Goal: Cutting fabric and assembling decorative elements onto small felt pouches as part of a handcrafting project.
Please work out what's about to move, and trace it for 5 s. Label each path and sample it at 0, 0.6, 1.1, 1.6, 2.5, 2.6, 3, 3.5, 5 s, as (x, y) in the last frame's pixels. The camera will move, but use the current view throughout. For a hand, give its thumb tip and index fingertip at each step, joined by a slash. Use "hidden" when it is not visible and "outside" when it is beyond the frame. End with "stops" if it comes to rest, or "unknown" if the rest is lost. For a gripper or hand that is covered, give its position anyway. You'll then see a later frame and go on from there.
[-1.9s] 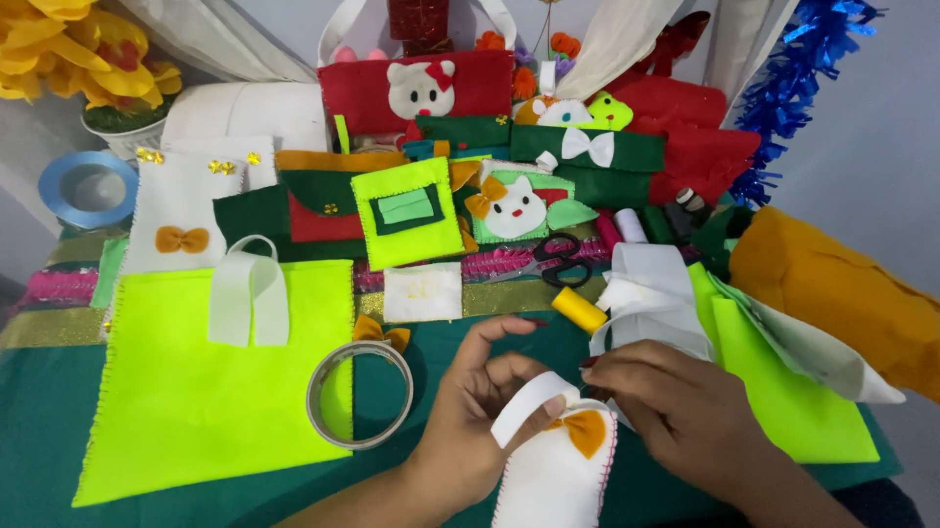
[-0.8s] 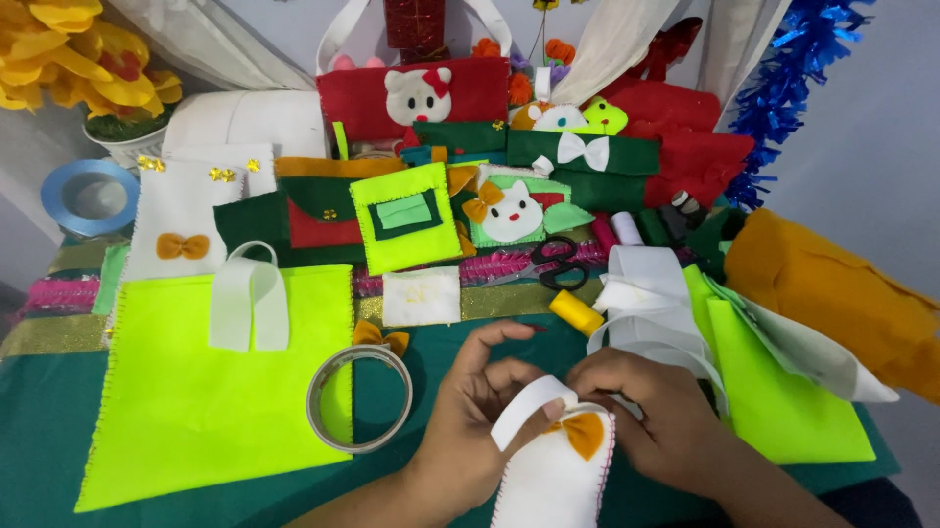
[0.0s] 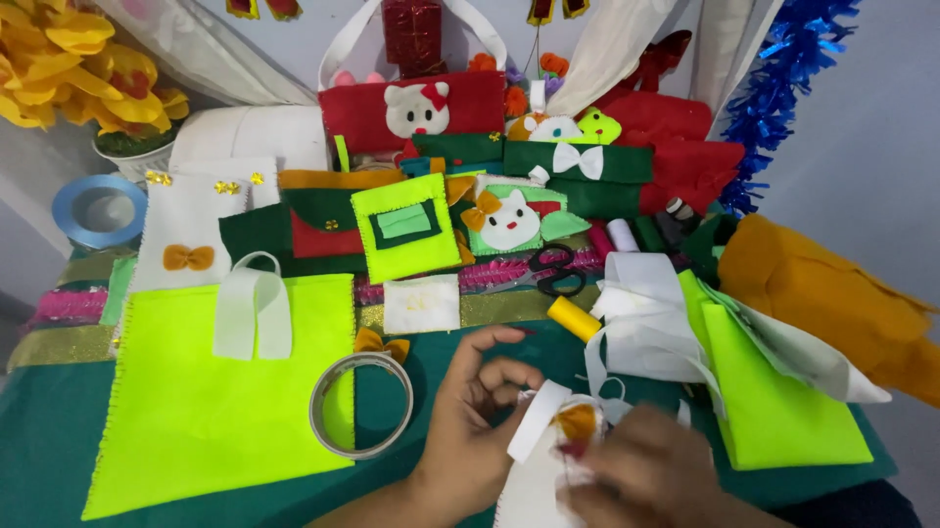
white felt pouch with orange bow and ribbon strap: (540, 469) (551, 459) (569, 465) (572, 463) (569, 461) (569, 464) (569, 460) (581, 474) (560, 467)
sewing needle with yellow thread: (566, 469) (568, 437) (570, 415) (569, 410) (563, 409) (563, 408) (560, 408) (573, 385) (717, 319)
left hand: (546, 394)/(524, 338) (543, 388)/(514, 336) (551, 396)/(520, 344) (555, 398)/(522, 346) (548, 394)/(514, 345) (547, 393)/(514, 344) (544, 390)/(512, 339) (557, 413)/(529, 342) (548, 400)/(512, 335)
right hand: (549, 455)/(546, 440) (566, 454)/(570, 444) (590, 438)/(585, 417) (586, 436)/(577, 411) (577, 439)/(573, 433) (565, 461)/(562, 433) (568, 473)/(553, 423) (605, 362)/(568, 353) (753, 309)/(747, 312)

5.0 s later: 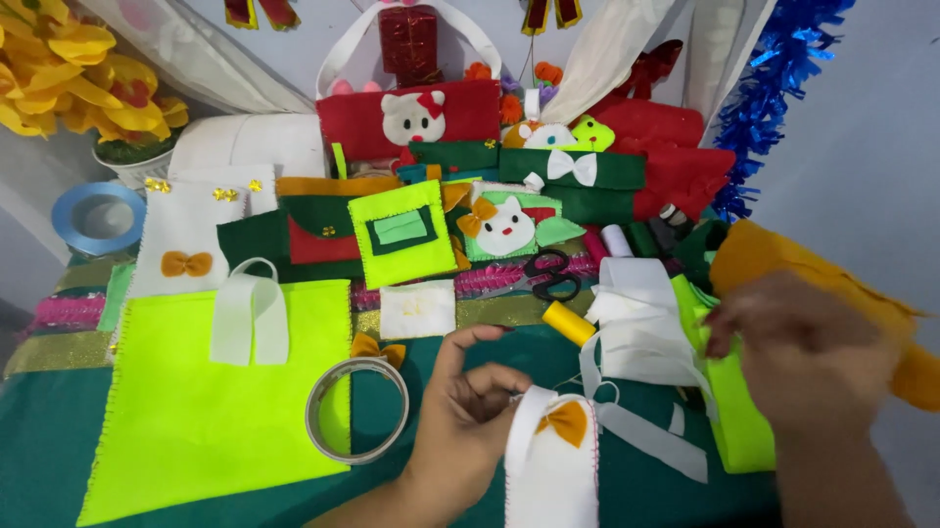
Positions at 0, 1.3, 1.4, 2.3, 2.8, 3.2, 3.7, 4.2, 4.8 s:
white felt pouch with orange bow and ribbon strap: (552, 468) (567, 463) (567, 463) (567, 456) (571, 456) (570, 462) (569, 463) (564, 466) (552, 459)
sewing needle with yellow thread: (705, 320) hidden hidden hidden hidden (582, 338) (532, 368) (579, 357) (579, 455)
right hand: (740, 310)/(734, 313) (571, 402)/(561, 383) (569, 400)/(557, 382) (562, 399)/(567, 379) (575, 397)/(560, 384) (606, 345)/(577, 325) (553, 386)/(541, 385) (604, 374)/(594, 368) (619, 383)/(611, 381)

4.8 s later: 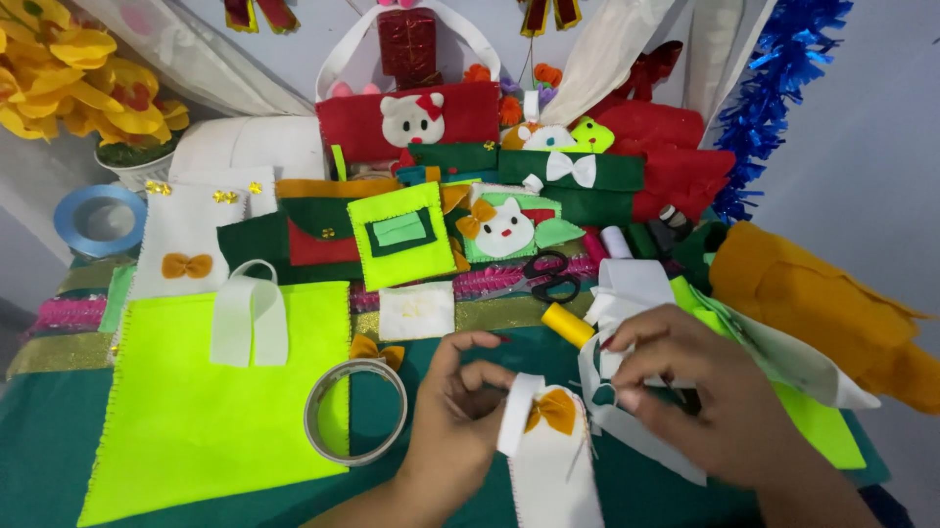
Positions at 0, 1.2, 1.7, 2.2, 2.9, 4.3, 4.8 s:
sewing needle with yellow thread: (577, 458) (568, 380) (609, 361) (647, 345) hidden (591, 385) (585, 386)
right hand: (618, 386)/(610, 384) (594, 385)/(547, 349) (567, 429)/(536, 405) (680, 354)/(655, 351) (797, 414)/(771, 421) (607, 406)/(580, 383) (589, 412)/(570, 388)

